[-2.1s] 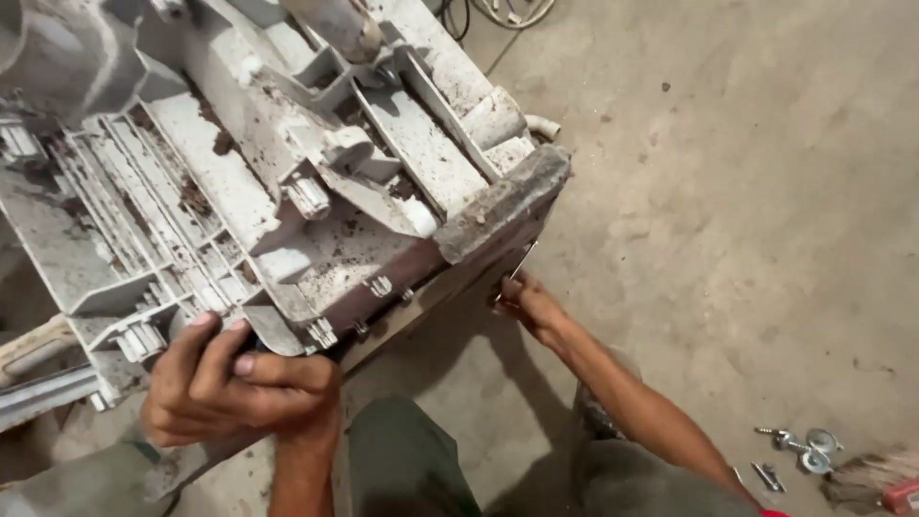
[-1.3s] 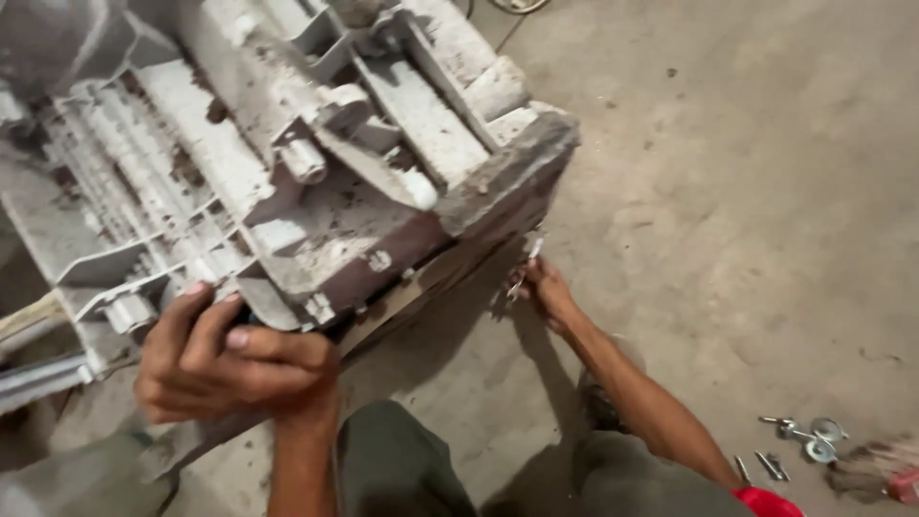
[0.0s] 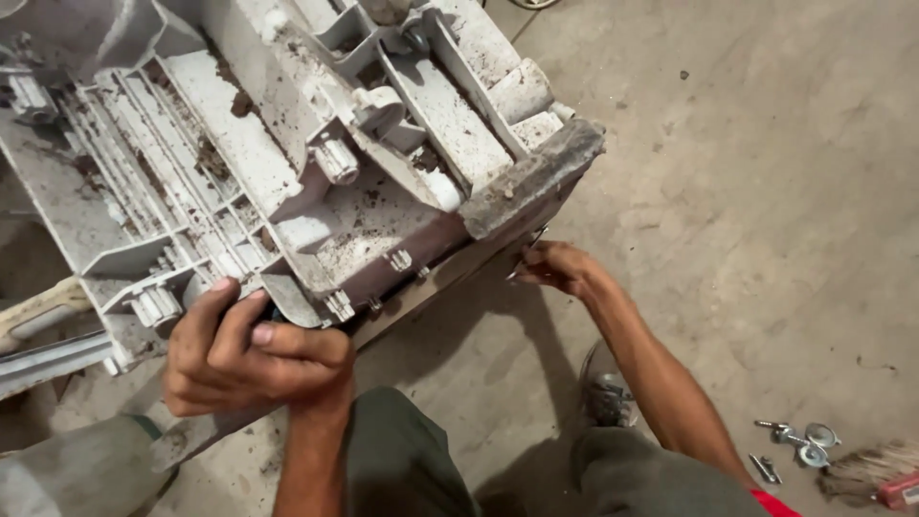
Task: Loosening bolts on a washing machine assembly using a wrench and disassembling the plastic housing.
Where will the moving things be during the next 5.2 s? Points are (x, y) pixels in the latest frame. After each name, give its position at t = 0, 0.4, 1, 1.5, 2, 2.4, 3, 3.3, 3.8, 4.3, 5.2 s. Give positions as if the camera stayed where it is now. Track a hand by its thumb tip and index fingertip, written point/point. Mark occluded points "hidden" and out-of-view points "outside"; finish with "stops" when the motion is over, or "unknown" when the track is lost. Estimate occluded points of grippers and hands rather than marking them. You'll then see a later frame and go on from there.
small silver wrench: (527, 254) (549, 261) (545, 267) (550, 267) (568, 259) (549, 262) (549, 277) (542, 274) (539, 269) (555, 274) (557, 257)
grey plastic washing machine tub assembly: (294, 161) (306, 157) (310, 177) (319, 176) (321, 178) (324, 174) (314, 180) stops
left hand: (259, 332)/(261, 303) (266, 321)/(268, 291) (267, 329)/(272, 296) (277, 327)/(281, 293) (279, 329)/(285, 294) (281, 322)/(286, 293) stops
right hand: (528, 256)/(519, 256) (542, 265)/(548, 264) (539, 268)/(532, 266) (542, 274)/(530, 274) (569, 254)/(554, 254) (559, 255)/(553, 265) (549, 278)/(550, 278) (539, 272)/(538, 278) (539, 268)/(533, 270) (551, 277)/(553, 277) (568, 251)/(560, 245)

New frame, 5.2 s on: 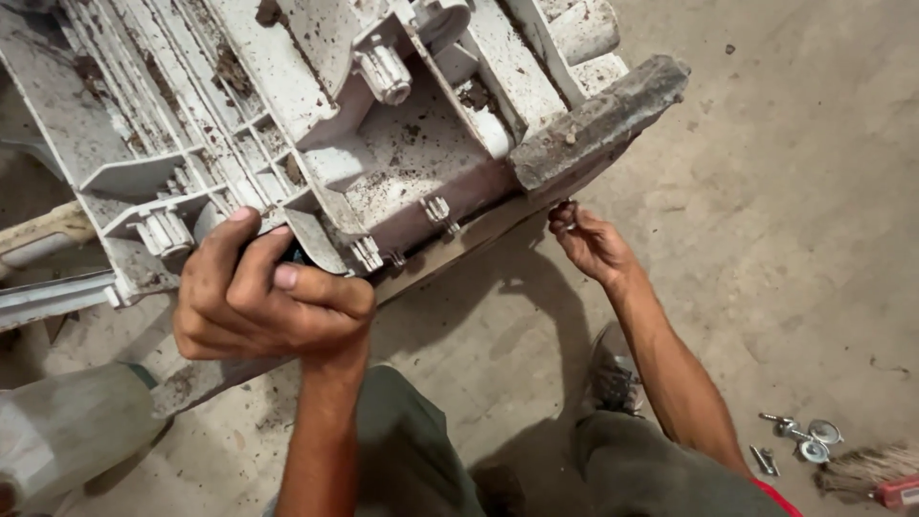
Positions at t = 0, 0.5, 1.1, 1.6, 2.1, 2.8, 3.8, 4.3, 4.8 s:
small silver wrench: (569, 218) (553, 222) (551, 222) (558, 210) (547, 215) (561, 203) (566, 240) (576, 245) (577, 246)
grey plastic washing machine tub assembly: (330, 108) (328, 105) (331, 96) (319, 93) (308, 79) (318, 77) (326, 78) (327, 83) (337, 82)
left hand: (276, 269)/(285, 234) (275, 272)/(284, 236) (277, 265)/(282, 228) (268, 267)/(275, 230) (259, 273)/(258, 239) (268, 272)/(264, 237) (273, 268)/(273, 232) (276, 265)/(277, 231) (281, 264)/(280, 228)
right hand: (581, 213)/(573, 206) (566, 220)/(561, 216) (552, 213)/(541, 222) (548, 222)/(552, 212) (546, 209)/(545, 209) (569, 196)/(558, 195) (585, 201)/(570, 210) (579, 189)/(574, 209) (575, 198)/(575, 221)

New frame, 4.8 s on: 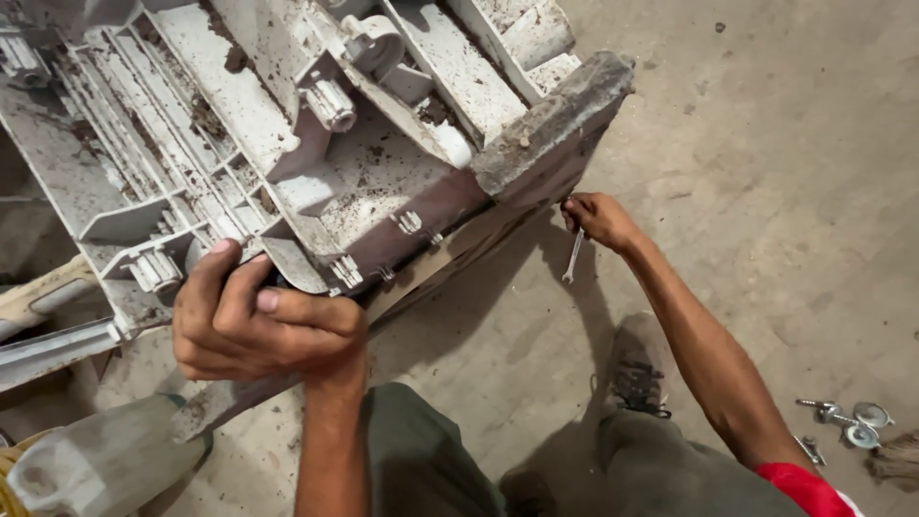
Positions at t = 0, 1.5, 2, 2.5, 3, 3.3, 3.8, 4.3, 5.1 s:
small silver wrench: (576, 251) (577, 244) (562, 241) (549, 233) (561, 228) (554, 241) (549, 236) (560, 221) (550, 240)
grey plastic washing machine tub assembly: (299, 128) (314, 128) (311, 129) (316, 124) (317, 132) (318, 134) (315, 136) stops
right hand: (568, 205)/(572, 227) (578, 228)/(582, 241) (559, 247)/(562, 236) (544, 235)/(550, 233) (561, 227)/(559, 227) (564, 222)/(554, 230) (555, 223)/(550, 221) (564, 225)/(560, 224) (560, 221)/(549, 231)

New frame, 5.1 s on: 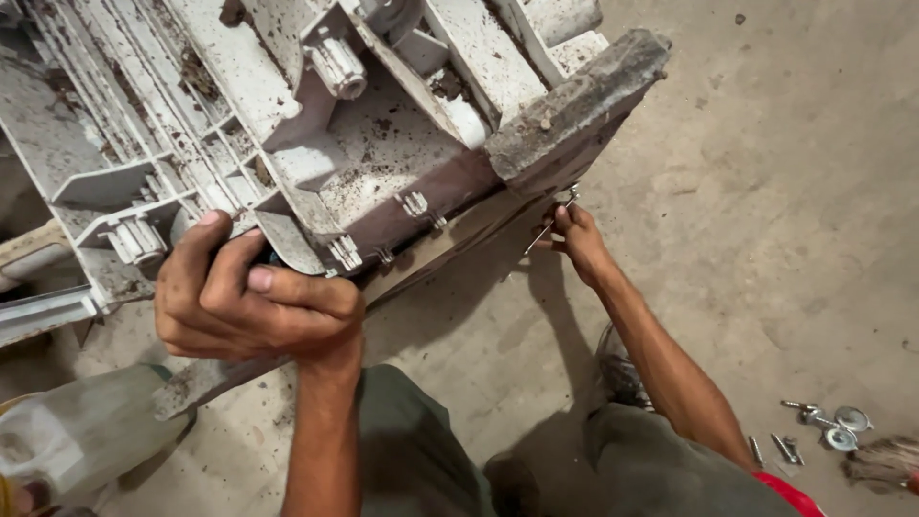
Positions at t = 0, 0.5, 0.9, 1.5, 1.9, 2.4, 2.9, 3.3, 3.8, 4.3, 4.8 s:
small silver wrench: (549, 225) (548, 224) (572, 208) (557, 224) (587, 208) (558, 218) (569, 218) (557, 231) (555, 225) (574, 222) (556, 231)
grey plastic washing machine tub assembly: (302, 102) (304, 98) (298, 99) (305, 100) (304, 105) (304, 106) (315, 112) (319, 111) (317, 108) (308, 112) (311, 115)
right hand: (560, 207)/(549, 216) (559, 206)/(552, 208) (565, 216)/(563, 218) (571, 207)/(560, 212) (592, 213)/(586, 194) (563, 212)/(560, 214) (572, 214)/(564, 213) (572, 213)/(553, 210) (567, 209)/(554, 214) (572, 216)/(569, 221) (569, 210)/(555, 213)

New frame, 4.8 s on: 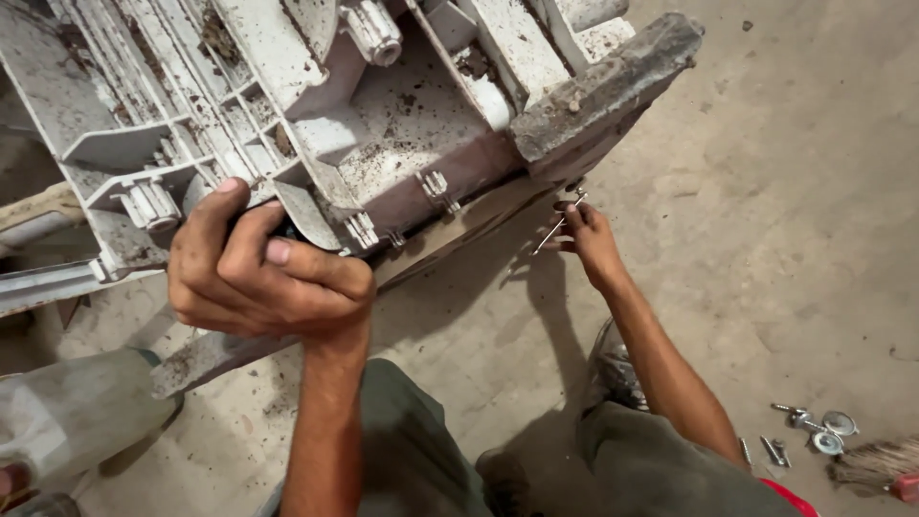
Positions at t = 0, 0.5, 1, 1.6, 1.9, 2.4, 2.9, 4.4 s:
small silver wrench: (559, 224) (569, 208) (579, 202) (611, 218) (595, 238) stops
right hand: (570, 207)/(555, 210) (582, 202)/(571, 200) (575, 211)/(578, 210) (604, 218)/(615, 218) (603, 183)/(570, 202) (572, 193)/(582, 189) (574, 195)/(583, 190) (575, 194)/(567, 195)

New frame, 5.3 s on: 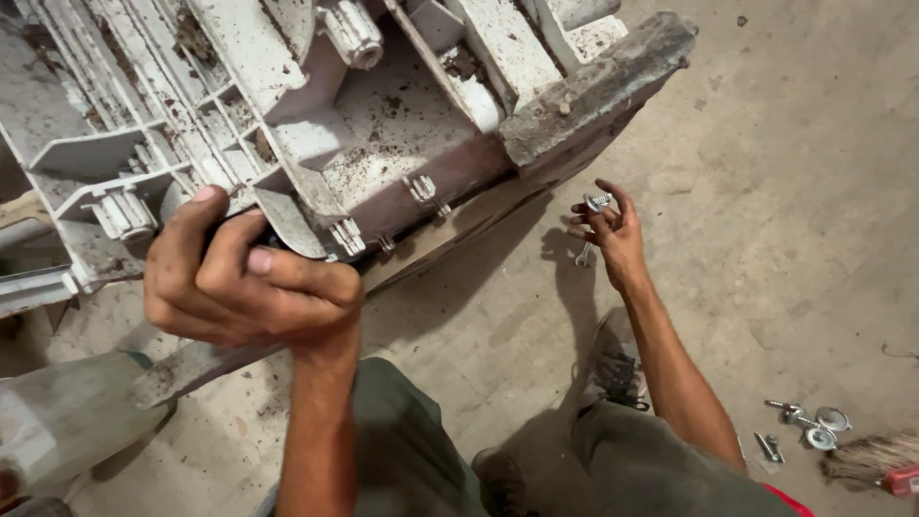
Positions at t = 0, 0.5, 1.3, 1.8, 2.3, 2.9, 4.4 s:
grey plastic washing machine tub assembly: (307, 85) (303, 87) (404, 121) (280, 75) (197, 108) (187, 129) (143, 166)
metal bolt with washer: (599, 203) (600, 210) (811, 436) hidden hidden hidden hidden
left hand: (249, 252)/(258, 215) (247, 256)/(257, 219) (273, 253)/(273, 258) (288, 264)/(299, 223) (93, 461)/(10, 473) (163, 395)/(131, 377) (47, 405)/(119, 391)
right hand: (590, 211)/(601, 181) (599, 214)/(593, 204) (815, 443)/(832, 447) (857, 292)/(877, 275) (546, 88)/outside (590, 51)/outside (491, 119)/(465, 47)

